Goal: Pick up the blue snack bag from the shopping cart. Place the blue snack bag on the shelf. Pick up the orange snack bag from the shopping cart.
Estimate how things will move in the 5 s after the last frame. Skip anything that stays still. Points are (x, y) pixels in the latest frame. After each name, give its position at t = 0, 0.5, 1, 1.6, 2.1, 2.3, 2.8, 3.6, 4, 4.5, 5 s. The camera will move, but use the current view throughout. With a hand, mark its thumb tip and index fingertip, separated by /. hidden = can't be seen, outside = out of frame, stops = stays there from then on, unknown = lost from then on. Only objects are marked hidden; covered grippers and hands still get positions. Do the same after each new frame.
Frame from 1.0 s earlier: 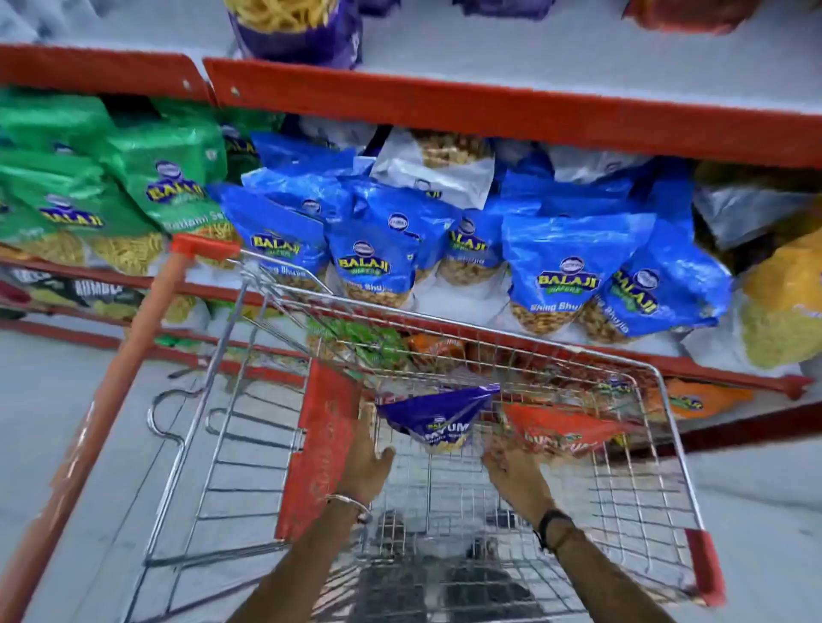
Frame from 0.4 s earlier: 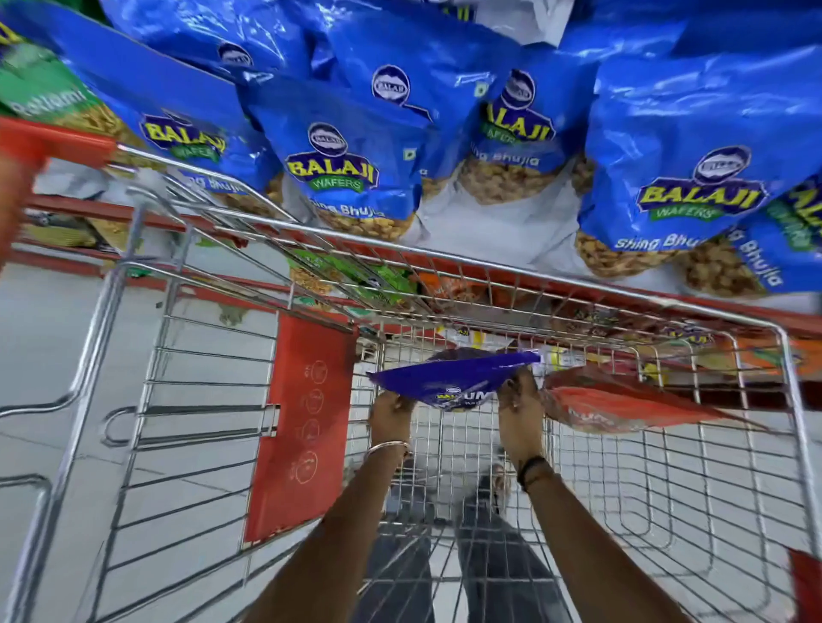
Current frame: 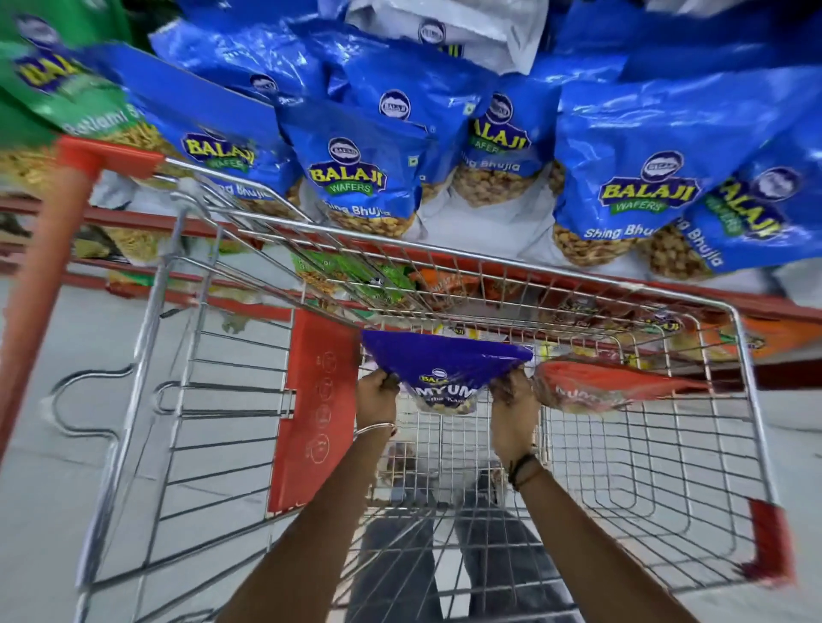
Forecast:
purple-blue Numyums snack bag: (446, 370) (511, 291) hidden hidden hidden hidden hidden hidden hidden hidden hidden
orange Numyums snack bag: (604, 385) (604, 385) (604, 385) (604, 385) (604, 385) (604, 385) (604, 385) (604, 385) (590, 384) (620, 368) hidden
left hand: (386, 391)/(400, 384) (378, 296)/(397, 310) unknown
right hand: (492, 382)/(489, 371) (617, 349)/(612, 359) unknown

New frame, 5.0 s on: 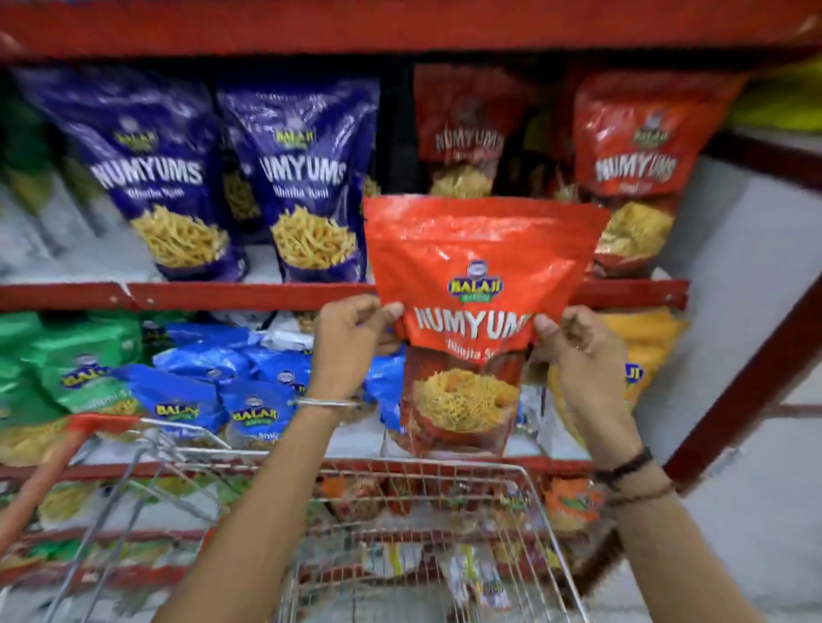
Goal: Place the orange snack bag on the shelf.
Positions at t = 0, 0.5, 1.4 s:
orange Numyums snack bag: (473, 321) (488, 146) (478, 169)
left hand: (396, 306)/(392, 325) (415, 142)/(412, 158) (425, 189)/(429, 183)
right hand: (538, 314)/(547, 335) (550, 134)/(552, 140) (534, 177)/(522, 224)

